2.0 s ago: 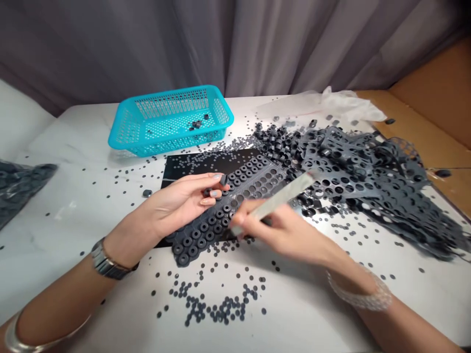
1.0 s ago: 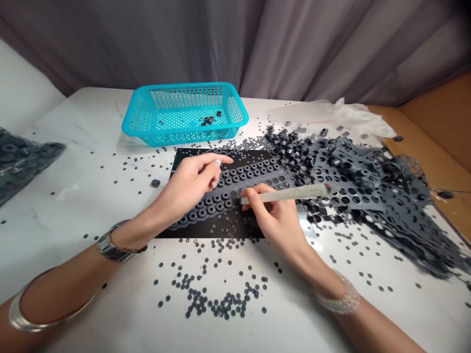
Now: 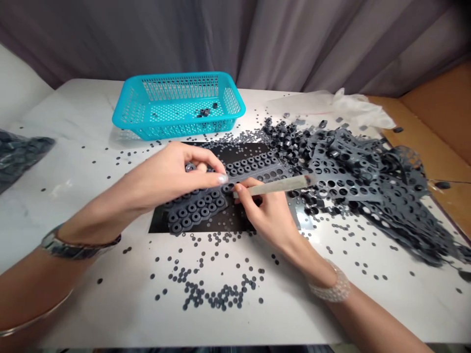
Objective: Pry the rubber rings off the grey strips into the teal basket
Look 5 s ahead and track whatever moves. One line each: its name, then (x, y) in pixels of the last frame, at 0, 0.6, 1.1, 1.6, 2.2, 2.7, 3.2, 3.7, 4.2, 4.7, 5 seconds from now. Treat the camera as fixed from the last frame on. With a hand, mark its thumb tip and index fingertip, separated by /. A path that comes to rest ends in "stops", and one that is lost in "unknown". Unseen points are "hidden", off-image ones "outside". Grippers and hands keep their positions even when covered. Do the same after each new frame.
flat metal prying tool: (274, 186) (295, 177) (284, 181) (286, 180) (280, 182) (273, 187) (282, 179) (253, 220) (296, 158) (267, 187) (266, 190)
grey strip of rubber rings: (225, 188) (223, 192) (223, 192) (223, 192) (224, 188) (225, 178) (224, 186) (224, 186) (224, 186) (223, 180) (221, 181)
handful of dark rubber rings: (191, 168) (220, 178) (217, 174) (217, 177) hidden hidden (202, 173) (208, 167) (196, 167) hidden hidden
left hand: (228, 178)/(224, 181) (227, 171)/(235, 167) (220, 166)/(231, 159) (221, 168)/(232, 164) (225, 174)/(228, 178) (225, 192)/(223, 195) (221, 164)/(216, 167) (216, 160)/(224, 160) (209, 154)/(204, 159) (215, 187)/(217, 188) (211, 203)/(210, 206)
right hand: (238, 185)/(237, 200) (251, 173)/(247, 187) (246, 178)/(242, 193) (245, 176)/(243, 193) (241, 179)/(240, 196) (236, 185)/(231, 195) (246, 174)/(240, 188) (207, 219)/(211, 240) (241, 160)/(232, 176) (228, 185)/(228, 202) (227, 188)/(229, 206)

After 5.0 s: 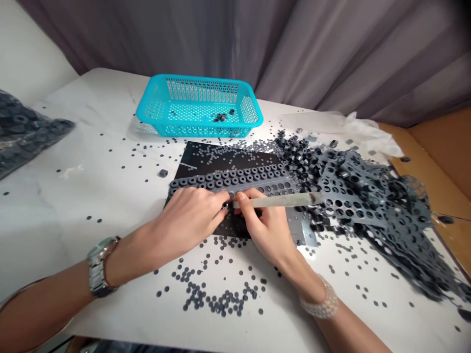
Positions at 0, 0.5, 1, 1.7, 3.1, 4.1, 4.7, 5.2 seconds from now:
flat metal prying tool: (280, 201) (273, 204) (300, 193) (292, 196) (274, 196) (283, 213) (264, 257) (254, 258)
handful of dark rubber rings: hidden hidden (209, 187) (209, 190) (197, 184) hidden (223, 190) hidden
left hand: (221, 206)/(218, 208) (226, 218)/(222, 227) (220, 180)/(223, 180) (217, 177)/(227, 179) (217, 190)/(216, 195) (227, 196)/(228, 200) (220, 199)/(233, 203) (226, 193)/(233, 199)
right hand: (241, 194)/(239, 212) (237, 197)/(235, 211) (254, 183)/(245, 196) (249, 185)/(243, 202) (236, 190)/(232, 202) (235, 205)/(232, 212) (231, 218)/(222, 217) (229, 218)/(221, 216)

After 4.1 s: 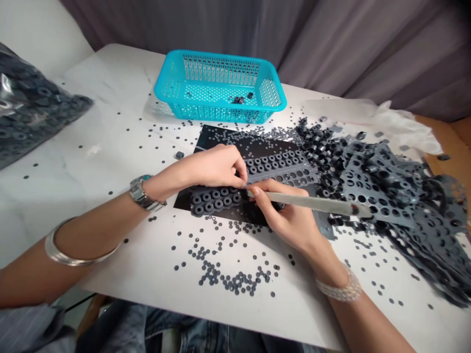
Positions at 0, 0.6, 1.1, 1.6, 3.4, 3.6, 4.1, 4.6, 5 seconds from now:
flat metal prying tool: (308, 202) (284, 244) (273, 243) (262, 239) (405, 173) (400, 163) (407, 172) (410, 181) (327, 180)
grey strip of rubber rings: (250, 177) (250, 180) (251, 177) (253, 177) (249, 181) (249, 181) (249, 181) (249, 181) (240, 168)
handful of dark rubber rings: hidden (245, 177) hidden hidden hidden hidden (237, 136) (227, 99) (227, 99)
left hand: (245, 182)/(244, 187) (238, 184)/(250, 190) (243, 179)/(249, 186) (244, 178)/(250, 187) (254, 153)/(249, 155) (243, 163)/(239, 161) (243, 131)/(240, 133) (225, 15)/(228, 50) (221, 175)/(219, 173)
right hand: (255, 190)/(250, 197) (248, 203)/(240, 202) (245, 203)/(238, 200) (243, 202)/(238, 207) (398, 150)/(392, 135) (407, 153)/(415, 130) (406, 138)/(395, 125) (382, 143)/(377, 122) (286, 157)/(266, 155)

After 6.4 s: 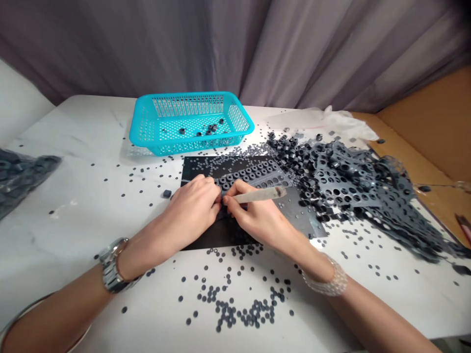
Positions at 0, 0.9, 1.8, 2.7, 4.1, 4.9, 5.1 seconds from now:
flat metal prying tool: (256, 195) (279, 191) (270, 202) (273, 198) (266, 211) (252, 222) (255, 223)
grey strip of rubber rings: (230, 186) (230, 191) (233, 190) (234, 196) (232, 191) stops
handful of dark rubber rings: hidden (219, 176) (221, 206) (217, 182) hidden (200, 214) (195, 215)
left hand: (217, 200)/(215, 206) (215, 177)/(224, 169) (221, 212)/(220, 212) (226, 185)/(224, 187) (213, 222)/(216, 222) (203, 219)/(205, 223) (208, 222)/(209, 226)
right hand: (229, 197)/(233, 204) (243, 186)/(250, 198) (236, 200)/(243, 213) (238, 196)/(244, 209) (229, 208)/(236, 221) (223, 216)/(228, 225) (223, 216)/(228, 225)

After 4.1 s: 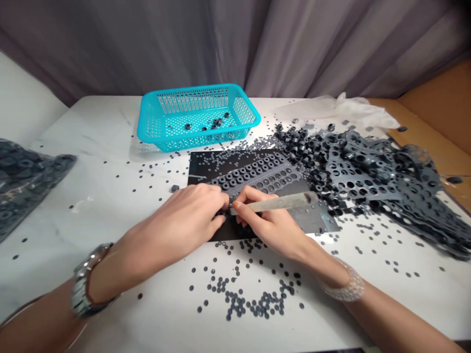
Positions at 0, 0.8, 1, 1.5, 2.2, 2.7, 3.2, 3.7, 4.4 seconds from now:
flat metal prying tool: (274, 204) (260, 216) (263, 217) (250, 236) (285, 198) (271, 200) (258, 205) (252, 214) (259, 205)
handful of dark rubber rings: hidden (208, 208) (202, 209) (184, 212) (196, 185) (190, 187) (200, 202) (209, 207) (202, 207)
left hand: (220, 215)/(223, 215) (211, 213)/(212, 217) (215, 216)/(216, 219) (205, 229)/(203, 235) (199, 179)/(202, 179) (198, 179)/(206, 171) (211, 201)/(213, 199) (208, 207)/(208, 218) (211, 210)/(213, 211)
right hand: (236, 202)/(244, 215) (230, 209)/(235, 218) (230, 209)/(236, 219) (228, 220)/(232, 228) (244, 186)/(247, 199) (229, 195)/(235, 209) (222, 201)/(227, 213) (220, 204)/(224, 212) (223, 201)/(225, 212)

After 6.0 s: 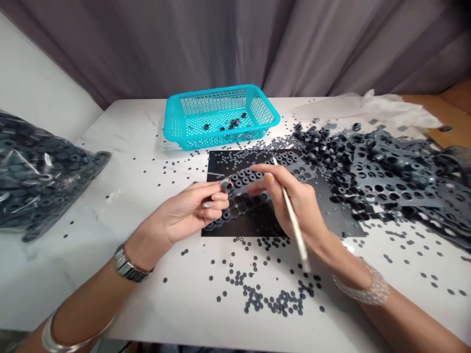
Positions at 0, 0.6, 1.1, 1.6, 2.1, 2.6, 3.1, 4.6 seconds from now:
flat metal prying tool: (293, 218) (366, 164) (409, 165) (295, 198) (285, 217) (283, 230) (290, 213) (271, 219)
handful of dark rubber rings: (216, 194) (203, 185) (212, 150) (219, 119) stops
left hand: (226, 189)/(222, 190) (215, 172)/(220, 165) (209, 81)/(214, 95) (222, 200)/(227, 201) (228, 215)/(226, 217) (229, 216)/(226, 227) (217, 190)/(222, 183) (212, 182)/(209, 185)
right hand: (263, 177)/(250, 173) (363, 145)/(355, 139) (381, 130)/(357, 122) (248, 189)/(247, 202) (241, 208)/(241, 223) (239, 212)/(239, 225) (242, 204)/(244, 221) (234, 203)/(234, 215)

